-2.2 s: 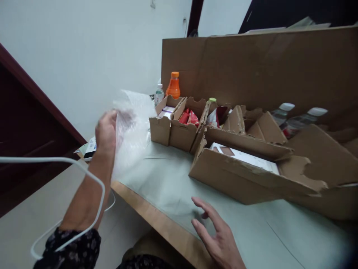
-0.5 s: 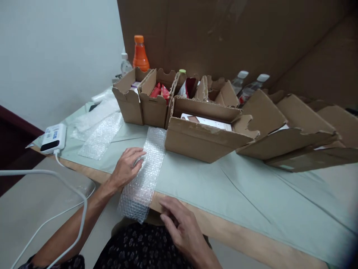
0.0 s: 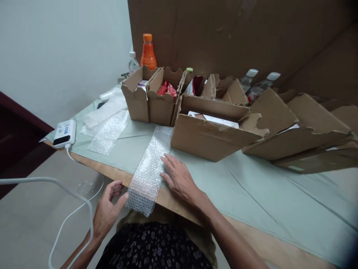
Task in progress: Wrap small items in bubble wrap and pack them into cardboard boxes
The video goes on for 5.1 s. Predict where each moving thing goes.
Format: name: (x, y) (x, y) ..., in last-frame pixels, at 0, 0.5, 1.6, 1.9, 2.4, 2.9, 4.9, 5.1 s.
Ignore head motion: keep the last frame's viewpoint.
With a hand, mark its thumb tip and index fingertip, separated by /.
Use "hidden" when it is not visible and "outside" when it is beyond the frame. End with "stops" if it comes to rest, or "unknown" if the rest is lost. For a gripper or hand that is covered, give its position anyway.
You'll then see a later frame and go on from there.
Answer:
long bubble wrap strip: (150, 169) (148, 177) (153, 156) (154, 159) (156, 158) (156, 157) hidden (206, 100)
left hand: (126, 192)/(120, 184) (128, 208)/(129, 193) (141, 183)/(148, 177) (143, 178)/(147, 176) (146, 173)/(147, 164) (147, 165)/(150, 158) (178, 148)/(169, 127) (181, 150)/(175, 130)
right hand: (163, 176)/(160, 160) (167, 188)/(156, 173) (159, 185)/(154, 178) (161, 177)/(156, 176) (161, 175)/(156, 174) (162, 173)/(157, 168) unknown

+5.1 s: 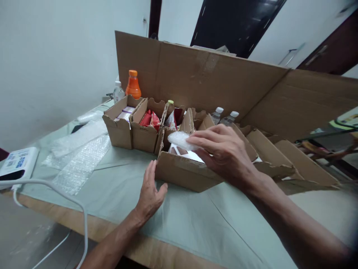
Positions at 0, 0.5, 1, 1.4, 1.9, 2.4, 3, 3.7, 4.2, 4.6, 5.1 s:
long bubble wrap strip: (183, 140) (168, 150) (170, 151) (170, 151) (177, 194) (191, 201) (215, 221) (226, 216) (244, 222) (245, 215) (232, 172)
cardboard box containing a white carton: (190, 166) (190, 166) (190, 166) (190, 166) (219, 212) (233, 218) (224, 200) (229, 194) (245, 197) (248, 192) (238, 168)
left hand: (163, 182)/(157, 160) (163, 188)/(158, 165) (162, 187)/(159, 166) (165, 179)/(154, 157) (172, 223)/(164, 193) (185, 235)/(177, 201) outside/(203, 234) (198, 230)/(187, 201) (209, 236)/(202, 209) (210, 227)/(203, 200) (221, 206)/(205, 178)
right hand: (193, 145)/(187, 144) (178, 147)/(163, 153) (194, 149)/(183, 147) (225, 191)/(227, 178) (235, 241)/(238, 224) (249, 249)/(253, 238) (248, 207)/(252, 190) (255, 201)/(241, 182) (271, 218)/(256, 196) (275, 224)/(258, 197) (264, 211)/(263, 200)

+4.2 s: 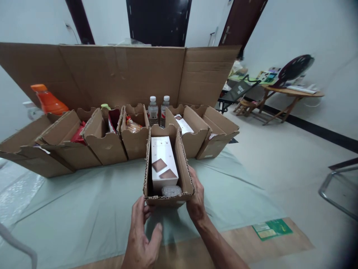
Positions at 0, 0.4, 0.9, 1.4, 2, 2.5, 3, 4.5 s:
long bubble wrap strip: (171, 191) (171, 184) (166, 150) hidden hidden hidden hidden hidden
cardboard box containing a white carton: (166, 169) (168, 164) (166, 144) (164, 136) (155, 130) stops
cardboard box containing a bag of rice crackers: (135, 134) (135, 134) (135, 134) (135, 134) (135, 134) (129, 153) (160, 205) (141, 206)
left hand: (154, 219)/(145, 196) (153, 210)/(145, 188) (163, 184)/(148, 165) (164, 167)/(149, 152) (104, 214)/(106, 202) (95, 216)/(98, 204) (110, 215)/(103, 185) (113, 209)/(107, 195)
right hand: (188, 176)/(181, 163) (192, 180)/(182, 162) (190, 172)/(189, 163) (183, 177)/(179, 170) (149, 149)/(141, 143) (135, 160)/(129, 163) (215, 247)/(221, 215) (189, 153)/(184, 152)

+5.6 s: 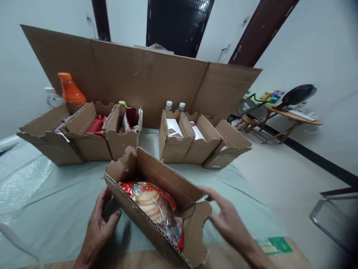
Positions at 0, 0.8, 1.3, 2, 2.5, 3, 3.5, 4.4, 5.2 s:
bubble wrap strip: (22, 193) (22, 193) (22, 193) outside (90, 258) (116, 212) (127, 223) (126, 220) (130, 216)
cardboard box containing a bag of rice crackers: (158, 208) (183, 170) (190, 165) stops
left hand: (120, 207)/(111, 186) (157, 198)/(148, 173) (77, 224)/(83, 203) outside/(31, 254) (76, 245)/(93, 213) (107, 207)/(113, 192) (91, 217)/(89, 199) (84, 235)/(80, 210) (86, 202)/(85, 185)
right hand: (199, 201)/(194, 188) (214, 185)/(206, 179) (143, 223)/(133, 218) outside (112, 259)/(99, 242) (136, 243)/(128, 240) (160, 230)/(153, 240) (164, 211)/(162, 200) (168, 229)/(164, 224)

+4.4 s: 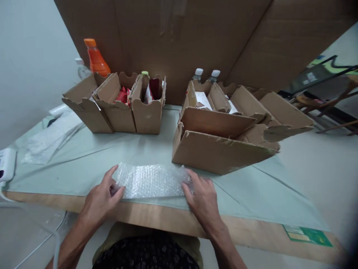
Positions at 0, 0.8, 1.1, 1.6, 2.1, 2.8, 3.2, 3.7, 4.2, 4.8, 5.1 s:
bubble wrap strip: (152, 182) (156, 180) (155, 181) (154, 182) (155, 185) (151, 190) (147, 182) (144, 173) (140, 177) (142, 182) (141, 174)
left hand: (121, 186)/(115, 168) (120, 163)/(118, 150) (128, 182)/(134, 174) (120, 182)/(121, 176) (119, 170)/(119, 167) (132, 151)/(131, 139) (132, 225)/(143, 200) (136, 188)/(135, 172) (132, 190)/(136, 184) (132, 186)/(136, 177) (129, 185)/(128, 175)
right hand: (188, 181)/(186, 172) (191, 197)/(186, 192) (197, 198)/(183, 192) (192, 184)/(187, 178) (184, 193)/(183, 182) (171, 210)/(161, 200) (165, 203)/(159, 199) (158, 194)/(148, 188) (155, 183)/(148, 178) (153, 189)/(146, 183) (149, 182)/(144, 178)

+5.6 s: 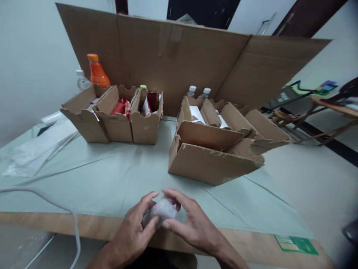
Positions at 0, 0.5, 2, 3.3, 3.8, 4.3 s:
bubble wrap strip: (162, 210) (305, 160) (153, 170) (143, 160) (148, 163) (152, 163)
cardboard box containing a bag of rice crackers: (211, 155) (213, 158) (176, 176) (155, 151) (156, 152) (158, 150)
left hand: (153, 215)/(158, 195) (183, 158)/(188, 154) (159, 189)/(146, 164) (154, 200)/(141, 175) (163, 206)/(153, 181) (168, 208)/(160, 183)
right hand: (164, 217)/(162, 198) (310, 167)/(309, 158) (224, 193)/(220, 179) (182, 142)/(183, 131) (184, 142)/(182, 132) (184, 145)/(180, 132)

